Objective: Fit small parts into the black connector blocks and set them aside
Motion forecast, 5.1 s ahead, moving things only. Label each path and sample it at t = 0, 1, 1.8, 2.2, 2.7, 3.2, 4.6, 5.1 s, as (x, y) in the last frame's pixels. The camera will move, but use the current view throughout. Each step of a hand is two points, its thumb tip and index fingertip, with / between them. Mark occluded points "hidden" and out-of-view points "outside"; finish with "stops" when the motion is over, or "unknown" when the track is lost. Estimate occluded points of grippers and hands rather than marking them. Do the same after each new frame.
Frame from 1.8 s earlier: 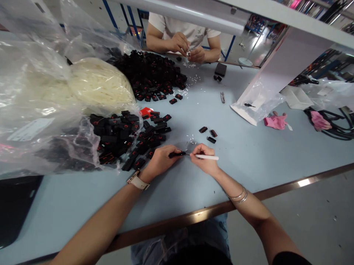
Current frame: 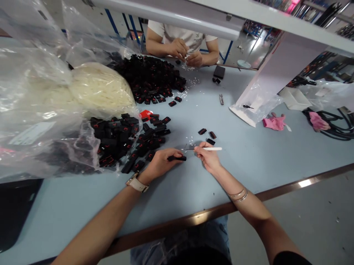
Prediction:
white-handled pick tool: (209, 149) (199, 165) (215, 146) (204, 160) (198, 160) (198, 160) (204, 161) (204, 161)
black connector block: (177, 158) (178, 156) (209, 137) stops
black connector block: hidden hidden hidden hidden (168, 146) (176, 152) (177, 155) (177, 155)
left hand: (183, 160)/(181, 159) (183, 158)/(181, 155) (161, 146)/(165, 137) (166, 147)/(173, 140) (171, 148)/(173, 139) (176, 152)/(179, 144) (180, 155)/(177, 156) (181, 155)/(178, 156)
right hand: (194, 148)/(200, 149) (183, 161)/(191, 163) (212, 142)/(212, 140) (194, 154)/(195, 155) (195, 160)/(189, 157) (197, 158)/(192, 156) (190, 155)/(192, 162) (189, 154)/(193, 162)

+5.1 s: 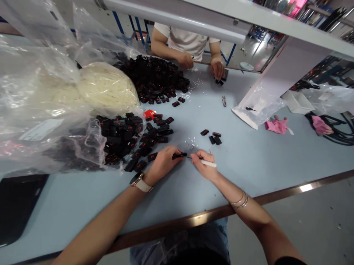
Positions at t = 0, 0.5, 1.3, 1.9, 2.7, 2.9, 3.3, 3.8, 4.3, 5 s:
white-handled pick tool: (206, 162) (208, 156) (212, 151) (210, 156) (209, 153) (209, 150) (208, 150) (214, 151) (209, 158) (209, 151)
black connector block: (179, 155) (181, 157) (183, 158) (181, 158) (182, 160) (183, 162) (183, 161) (182, 158) (182, 158) (183, 161)
left hand: (183, 155)/(180, 156) (183, 157)/(182, 160) (187, 160)/(182, 160) (185, 159)/(182, 160) (187, 160)/(183, 162) (188, 162)/(183, 164) (189, 163)/(185, 162) (186, 160)/(188, 154) (186, 160)/(183, 159) (186, 161)/(184, 163)
right hand: (192, 155)/(195, 163) (194, 148)/(197, 159) (202, 143)/(203, 153) (197, 148)/(199, 158) (196, 146)/(199, 157) (196, 145)/(200, 155) (199, 143)/(202, 151) (203, 143)/(204, 154) (197, 150)/(201, 161) (197, 145)/(200, 155)

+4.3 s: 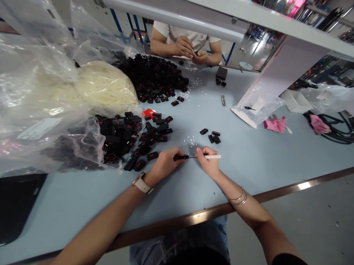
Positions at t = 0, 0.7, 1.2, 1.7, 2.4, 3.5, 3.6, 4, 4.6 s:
white-handled pick tool: (209, 157) (208, 150) (210, 149) (211, 155) (198, 159) (204, 150) (207, 146) (207, 148) (215, 153)
black connector block: (181, 157) (182, 160) (182, 159) (182, 157) (183, 151) (202, 140) (209, 140) hidden hidden
black connector block: hidden hidden hidden hidden hidden hidden hidden (144, 160) (180, 153)
left hand: (185, 159)/(183, 158) (186, 160)/(183, 162) (187, 161)/(184, 160) (185, 159)/(188, 152) (182, 152)/(181, 141) (176, 150)/(178, 143) (168, 151)/(168, 144) (145, 164)/(143, 162) (180, 157)/(180, 154)
right hand: (196, 149)/(200, 160) (196, 144)/(200, 154) (200, 140)/(203, 149) (201, 144)/(201, 154) (193, 150)/(191, 150) (199, 143)/(199, 141) (206, 140)/(206, 139) (204, 139)/(204, 137) (216, 143)/(202, 142)

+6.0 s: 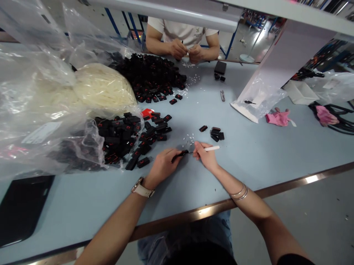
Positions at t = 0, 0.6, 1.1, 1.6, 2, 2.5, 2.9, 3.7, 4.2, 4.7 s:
white-handled pick tool: (208, 149) (210, 145) (213, 150) (213, 151) (211, 155) (208, 166) (203, 167) (210, 161) (209, 162) (207, 169)
right hand: (194, 142)/(195, 153) (200, 137)/(202, 148) (199, 140)/(199, 153) (198, 141)/(198, 154) (196, 146)/(196, 158) (192, 154)/(194, 164) (189, 155)/(193, 164) (197, 152)/(199, 163) (195, 152)/(199, 164) (193, 157)/(197, 166)

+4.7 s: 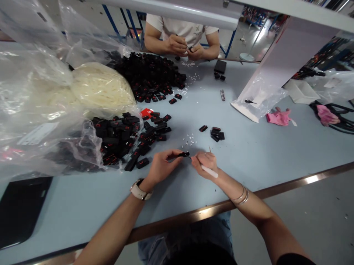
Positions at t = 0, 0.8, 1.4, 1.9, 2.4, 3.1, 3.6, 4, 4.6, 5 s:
white-handled pick tool: (207, 170) (202, 166) (204, 166) (202, 160) (216, 144) (208, 156) (201, 155) (204, 154) (198, 158) (209, 156)
black connector block: (181, 155) (178, 158) (181, 158) (187, 148) (210, 134) stops
left hand: (182, 158)/(184, 155) (185, 161)/(183, 161) (185, 160)/(182, 162) (175, 150)/(177, 144) (167, 147)/(168, 140) (166, 150)/(171, 145) (169, 149)/(168, 147) (165, 148)/(168, 144) (165, 149)/(169, 145) (174, 152)/(175, 148)
right hand: (193, 158)/(197, 167) (188, 155)/(193, 163) (189, 155)/(192, 160) (191, 151)/(191, 154) (210, 139)/(211, 139) (193, 151)/(196, 159) (189, 153)/(190, 155) (191, 149)/(193, 152) (188, 155)/(187, 155) (196, 147)/(195, 150)

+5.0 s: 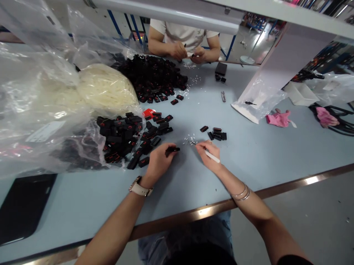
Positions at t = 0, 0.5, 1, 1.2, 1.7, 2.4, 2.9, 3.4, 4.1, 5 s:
white-handled pick tool: (210, 155) (207, 159) (205, 159) (204, 161) (200, 170) (205, 163) (205, 166) (201, 160) (196, 164) (201, 154)
black connector block: (173, 150) (177, 154) (178, 155) (177, 155) (179, 154) (178, 155) (179, 154) (177, 154) (182, 157) (180, 156)
left hand: (175, 151)/(176, 148) (183, 155)/(179, 154) (182, 156)/(179, 155) (182, 155)/(180, 155) (184, 156)/(179, 156) (184, 156)/(179, 155) (185, 157)/(179, 156) (182, 155)/(180, 153) (182, 160)/(184, 160) (183, 157)/(180, 157)
right hand: (197, 147)/(196, 149) (191, 154)/(195, 159) (189, 155)/(194, 160) (188, 157)/(192, 162) (183, 164)/(190, 166) (190, 158)/(193, 163) (187, 160)/(191, 163) (189, 153)/(188, 153) (190, 160)/(188, 160) (195, 150)/(195, 149)

